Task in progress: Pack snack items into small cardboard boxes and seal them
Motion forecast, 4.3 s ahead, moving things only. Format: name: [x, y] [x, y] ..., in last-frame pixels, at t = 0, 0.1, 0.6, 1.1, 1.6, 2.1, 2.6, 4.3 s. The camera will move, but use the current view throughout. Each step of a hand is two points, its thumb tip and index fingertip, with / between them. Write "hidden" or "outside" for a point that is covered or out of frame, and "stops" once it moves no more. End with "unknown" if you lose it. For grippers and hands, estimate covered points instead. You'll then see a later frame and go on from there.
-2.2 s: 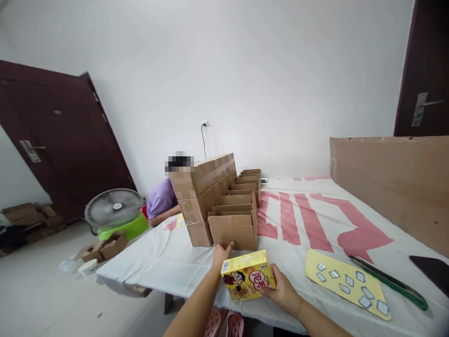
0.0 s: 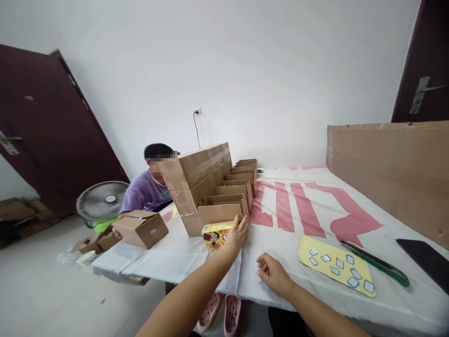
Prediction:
yellow snack box: [216, 236] [216, 236] [227, 233] [228, 228] stops
small taped cardboard box: [141, 228] [141, 228] [141, 228] [141, 228] [141, 228] [141, 228] [186, 246] [236, 270]
left hand: [245, 236]/[256, 229] [242, 237]/[253, 230] [229, 251]/[228, 238] [230, 237]/[230, 231] [233, 243]/[231, 230] [181, 216]/[176, 212] [173, 235]/[172, 230] [217, 242]/[222, 240]
right hand: [260, 273]/[257, 264] [260, 273]/[257, 264] [259, 273]/[257, 265] [260, 274]/[257, 266] [260, 272]/[257, 266] [260, 273]/[257, 268] [260, 273]/[257, 269] [276, 245]/[270, 251]

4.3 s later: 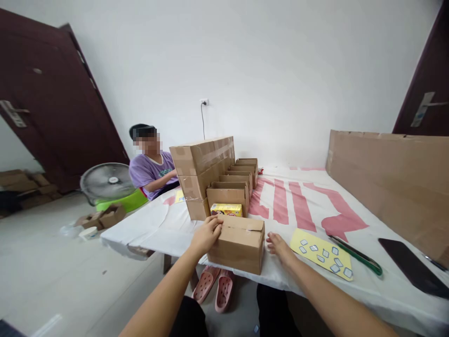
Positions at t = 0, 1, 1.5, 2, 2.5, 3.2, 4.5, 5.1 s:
small taped cardboard box: [237, 243] [245, 251] [245, 253] [245, 252] [245, 251] [243, 249] [245, 249] [247, 248]
green utility knife: [357, 256] [336, 226] [228, 224] [254, 227] [267, 228] [349, 242] hidden [364, 259]
left hand: [219, 224]/[222, 223] [234, 233]/[233, 221] stops
right hand: [271, 231]/[265, 237] [342, 230]/[338, 223] [249, 217]/[237, 215] [276, 216]/[261, 220] [295, 220]/[276, 223] [361, 249]/[356, 240] [270, 228]/[264, 231] [299, 238]/[299, 241]

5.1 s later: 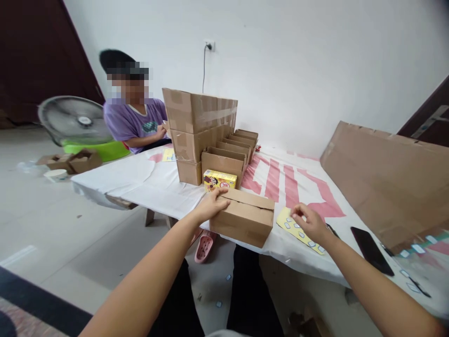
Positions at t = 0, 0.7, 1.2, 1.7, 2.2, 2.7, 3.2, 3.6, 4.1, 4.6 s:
small taped cardboard box: [242, 217] [239, 214] [240, 215] [240, 215] [241, 214] [240, 215] [241, 218] [259, 217] stops
left hand: [229, 201]/[228, 191] [230, 199]/[227, 190] [232, 199]/[228, 190] [232, 199]/[228, 190] [231, 199]/[228, 190] [230, 200]/[228, 190] [230, 201]/[228, 190] [217, 213]/[217, 208] [228, 218]/[227, 204] [228, 214]/[228, 206]
right hand: [292, 217]/[291, 219] [289, 251]/[289, 248] [269, 227]/[269, 223] [270, 224]/[272, 226] [285, 220]/[286, 216] [287, 213]/[283, 213] [256, 227]/[253, 209] [281, 227]/[276, 211] stops

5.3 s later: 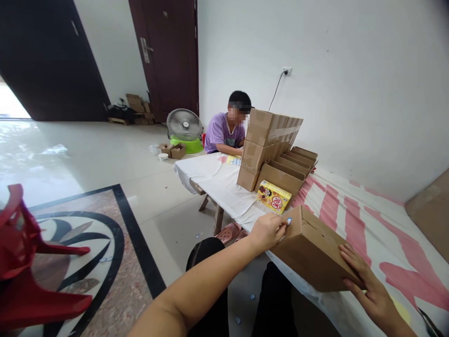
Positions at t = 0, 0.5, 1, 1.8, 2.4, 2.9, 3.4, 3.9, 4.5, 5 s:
small taped cardboard box: [316, 249] [316, 248] [309, 248] [294, 230] stops
blue-edged white sticker: [289, 221] [289, 220] [268, 213] [287, 255] [303, 289] [303, 289] [303, 291] [308, 286] [301, 294] [299, 296]
left hand: [285, 226]/[290, 227] [284, 226]/[286, 226] [267, 213]/[264, 215] [288, 255]/[282, 260] [312, 286]/[305, 290] [308, 290]/[303, 289] [307, 293]/[302, 293] [295, 285]/[289, 286] [292, 296]/[305, 300] [301, 298]/[293, 286]
right hand: [346, 277]/[342, 253] [345, 277]/[341, 252] [336, 271]/[330, 248] [315, 261]/[311, 248] [309, 293]/[308, 289] [310, 296]/[305, 291] [310, 288]/[305, 291] [316, 282]/[311, 288] [310, 295]/[306, 299] [305, 296]/[304, 305]

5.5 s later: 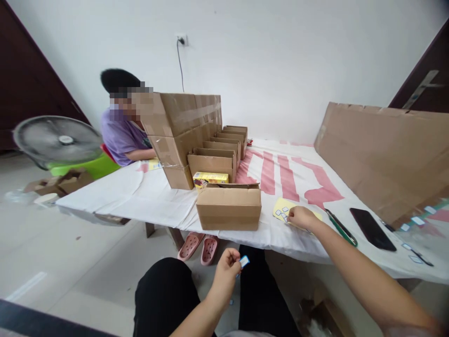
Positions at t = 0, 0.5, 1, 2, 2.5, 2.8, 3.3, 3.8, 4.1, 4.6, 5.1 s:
blue-edged white sticker: hidden hidden hidden hidden hidden hidden hidden [261, 251] [294, 201] [294, 201] hidden
left hand: [243, 262]/[238, 258] [245, 266]/[241, 261] [250, 263]/[241, 260] [251, 269]/[240, 263] [251, 267]/[240, 263] [249, 268]/[243, 265] [252, 266]/[243, 262] [244, 267]/[243, 263] [241, 268]/[241, 264] [244, 266]/[243, 261] [251, 266]/[248, 261]
right hand: [288, 220]/[289, 222] [289, 218]/[293, 218] [253, 263]/[254, 258] [254, 264]/[253, 265] [253, 269]/[249, 273] [251, 266]/[249, 269] [254, 263]/[255, 266] [264, 249]/[265, 253] [292, 203]/[290, 204] [296, 205]/[290, 206] [248, 267]/[253, 265]

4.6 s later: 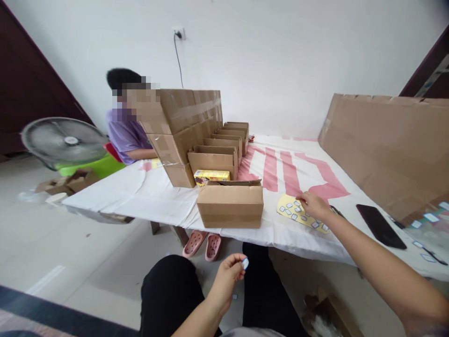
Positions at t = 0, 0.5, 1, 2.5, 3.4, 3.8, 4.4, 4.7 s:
blue-edged white sticker: [245, 263] [253, 263] [306, 204] hidden hidden hidden hidden hidden
left hand: [247, 264]/[246, 259] [254, 264]/[251, 259] [245, 262]/[241, 258] [245, 263]/[239, 263] [211, 213]/[215, 212] [210, 216]/[221, 207] [214, 214]/[215, 210] [215, 213]/[215, 210]
right hand: [300, 201]/[294, 202] [251, 265]/[256, 263] [301, 199]/[305, 203] [307, 205]/[311, 202] [244, 221]/[245, 211] [248, 201]/[251, 198] [251, 203]/[246, 201] [256, 203]/[248, 203]

